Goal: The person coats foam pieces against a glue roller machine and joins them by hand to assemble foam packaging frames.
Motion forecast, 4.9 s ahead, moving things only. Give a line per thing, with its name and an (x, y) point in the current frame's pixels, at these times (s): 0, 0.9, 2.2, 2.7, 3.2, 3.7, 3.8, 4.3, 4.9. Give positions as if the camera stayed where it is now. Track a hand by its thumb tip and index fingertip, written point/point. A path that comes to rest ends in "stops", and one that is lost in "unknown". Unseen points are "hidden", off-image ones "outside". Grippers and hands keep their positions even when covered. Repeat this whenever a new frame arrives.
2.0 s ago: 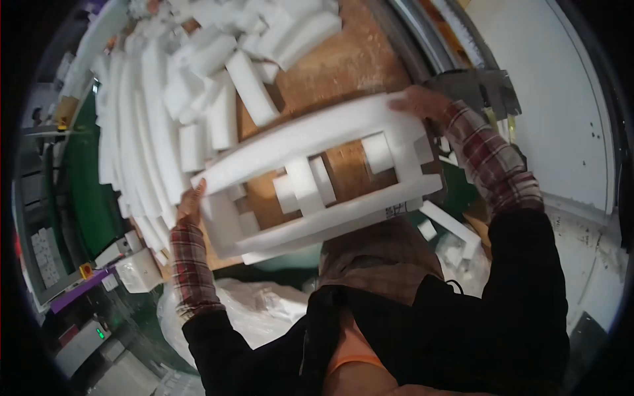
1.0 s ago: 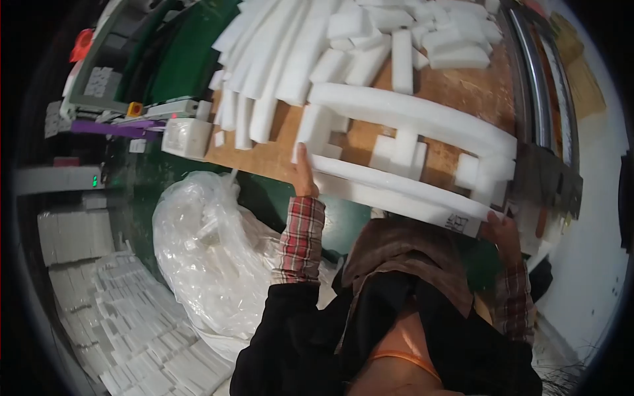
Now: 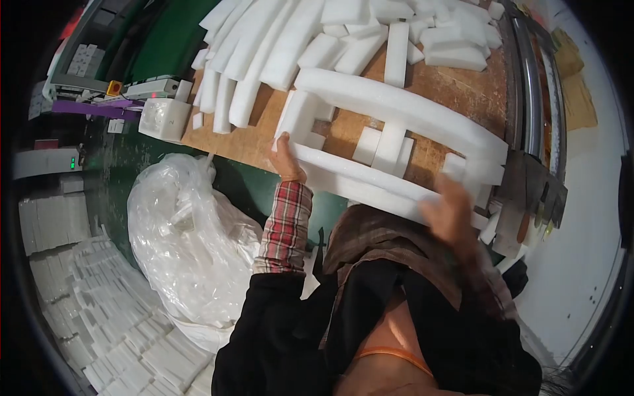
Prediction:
assembled white foam frame: (391, 144) (396, 145) (395, 128) (321, 77) (154, 292) (211, 353) (217, 359) (217, 338) (227, 267)
left hand: (281, 136)/(282, 135) (271, 139)/(274, 134) (293, 141)/(283, 124) (172, 144)/(156, 122) (89, 287)/(79, 231) (132, 335)/(152, 313) (142, 344)/(163, 326) (155, 329)/(175, 309) (126, 184)/(166, 153)
right hand: (424, 202)/(438, 179) (387, 189)/(394, 170) (495, 196)/(483, 183) (474, 207)/(472, 164) (219, 334)/(209, 286) (230, 360)/(222, 323) (230, 357)/(219, 324) (230, 321)/(214, 275) (176, 347)/(120, 253)

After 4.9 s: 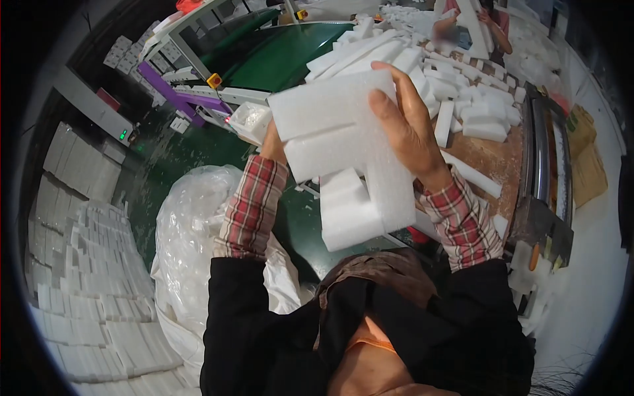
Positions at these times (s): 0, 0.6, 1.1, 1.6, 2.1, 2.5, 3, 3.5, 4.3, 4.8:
assembled white foam frame: (347, 158) (280, 92) (352, 59) (342, 150) (341, 148) (346, 144) (340, 117) (350, 113) (344, 108) (382, 115)
left hand: (286, 101)/(318, 103) (248, 67)/(256, 70) (310, 136)/(306, 97) (316, 141)/(289, 96) (324, 133)/(304, 108) (328, 132)/(313, 108) (313, 76)/(302, 64) (311, 156)/(293, 129) (327, 149)/(306, 123) (355, 180)/(334, 152)
right hand: (375, 101)/(376, 70) (384, 200)/(361, 175) (443, 64)/(436, 52) (379, 118)/(399, 77) (355, 133)/(371, 86) (360, 123)/(360, 93) (376, 128)/(382, 91) (383, 146)/(392, 116) (384, 140)/(389, 115) (436, 139)/(429, 113)

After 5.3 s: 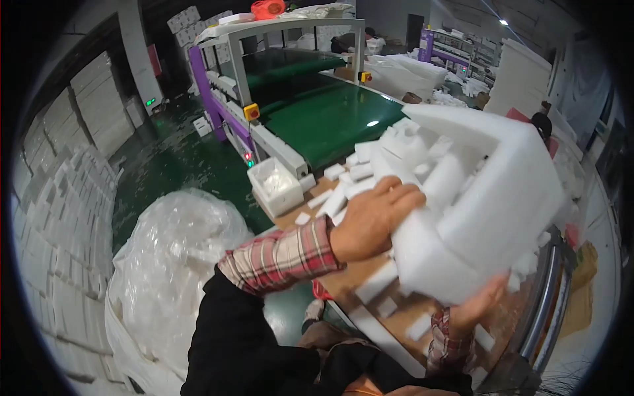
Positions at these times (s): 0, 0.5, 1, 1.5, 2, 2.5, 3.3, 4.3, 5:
assembled white foam frame: (471, 203) (342, 89) (325, 101) (342, 104) stops
long white foam strip: (435, 206) (435, 206) (435, 206) (435, 206) (435, 206) (405, 195) (410, 221) (406, 226) (406, 226)
rectangular white foam block: (470, 268) (470, 268) (470, 268) (470, 268) (470, 268) (475, 260) (447, 367) (470, 378) (482, 360)
left hand: (399, 220)/(417, 202) (331, 101)/(337, 97) (309, 106)/(314, 99) (342, 151)/(345, 147) (406, 252)/(419, 220) (368, 230)/(380, 218) (373, 249)/(381, 230) (374, 293)/(387, 279) (378, 298)/(393, 279)
right hand: (474, 277)/(503, 259) (399, 218)/(403, 217) (383, 244)/(388, 243) (444, 237)/(447, 238) (441, 236)/(446, 230) (465, 272)/(478, 264) (448, 381)/(452, 375) (465, 383)/(485, 377) (482, 355)/(498, 346)

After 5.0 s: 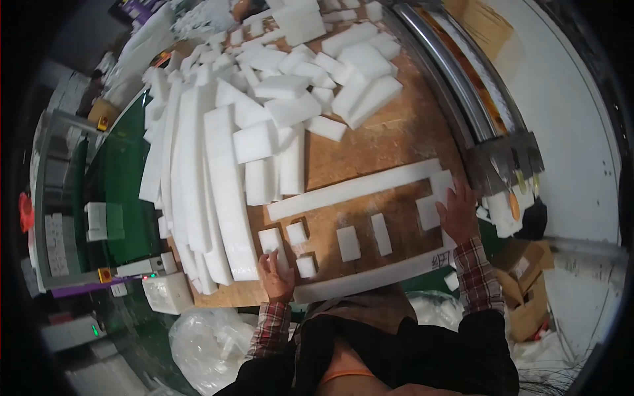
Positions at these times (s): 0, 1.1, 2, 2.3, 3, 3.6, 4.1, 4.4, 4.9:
long white foam strip: (228, 193) (228, 193) (228, 193) (228, 193) (222, 194) (202, 209) (229, 199) stops
rectangular white foam block: hidden (320, 182) (364, 254) (359, 222) (364, 233) stops
flat square foam piece: hidden hidden (305, 214) (305, 214) (306, 204) (339, 153) stops
left hand: (291, 272)/(276, 252) (285, 278)/(271, 262) (270, 305)/(261, 292) (247, 297)/(234, 286) (229, 277)/(216, 268) (186, 282)/(184, 270) (229, 285)/(223, 274) (202, 282)/(199, 272) (241, 252)/(240, 239)
right hand: (439, 197)/(446, 175) (349, 219)/(338, 193) (364, 283)/(365, 262) (361, 254)/(362, 234) (298, 230)/(284, 204) (252, 206)/(236, 202) (226, 170)/(214, 158) (71, 261)/(62, 235) (72, 318)/(45, 245)

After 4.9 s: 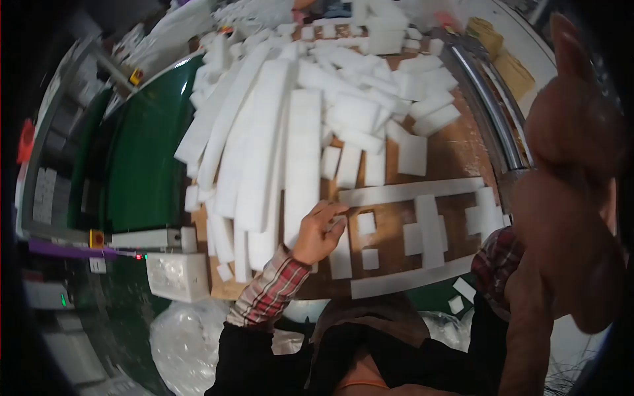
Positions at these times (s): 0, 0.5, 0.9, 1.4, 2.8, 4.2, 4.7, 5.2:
short wide foam block: (359, 138) (359, 138) (371, 100) (387, 91) hidden hidden hidden hidden
short narrow foam strip: (241, 255) (241, 255) (241, 255) (241, 255) (241, 255) (357, 264) (356, 248) (355, 234)
left hand: (338, 223)/(343, 207) (391, 137)/(399, 125) (403, 123)/(410, 115) (406, 92)/(404, 86) (211, 271)/(205, 262) (357, 300)/(356, 278) (365, 278)/(361, 256) (359, 261)/(356, 238)
right hand: (580, 106)/(539, 36) (597, 152)/(590, 127) (586, 168)/(581, 150) (581, 151)/(573, 130) (478, 235)/(460, 224) (414, 285)/(409, 280) (436, 267)/(431, 264) (436, 220)/(434, 203)

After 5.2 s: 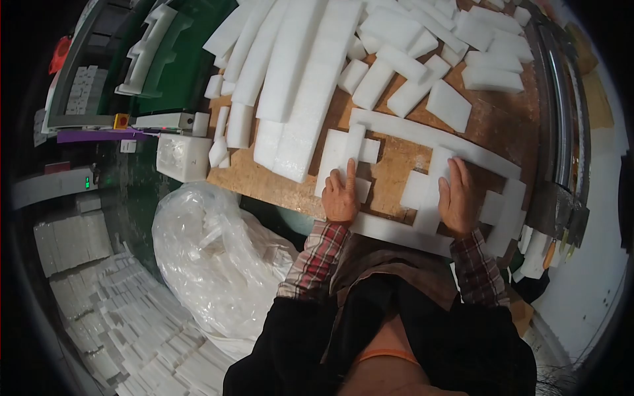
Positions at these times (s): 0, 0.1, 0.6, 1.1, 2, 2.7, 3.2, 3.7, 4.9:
long white foam strip: (317, 94) (317, 94) (317, 94) (317, 94) (316, 84) (526, 110) (528, 110) (538, 123) (590, 187)
left hand: (348, 188)/(351, 163) (348, 190)/(351, 165) (368, 146)/(365, 123) (370, 165)/(353, 133) (221, 157)/(214, 135) (438, 85)/(443, 61) (460, 85)/(464, 64) (489, 98)/(491, 79) (587, 168)/(591, 163)
right hand: (443, 181)/(449, 161) (439, 175)/(448, 152) (429, 176)/(442, 150) (427, 179)/(442, 154) (483, 147)/(505, 108) (587, 163)/(589, 149) (578, 148)/(579, 141) (581, 157)/(582, 150) (606, 229)/(609, 217)

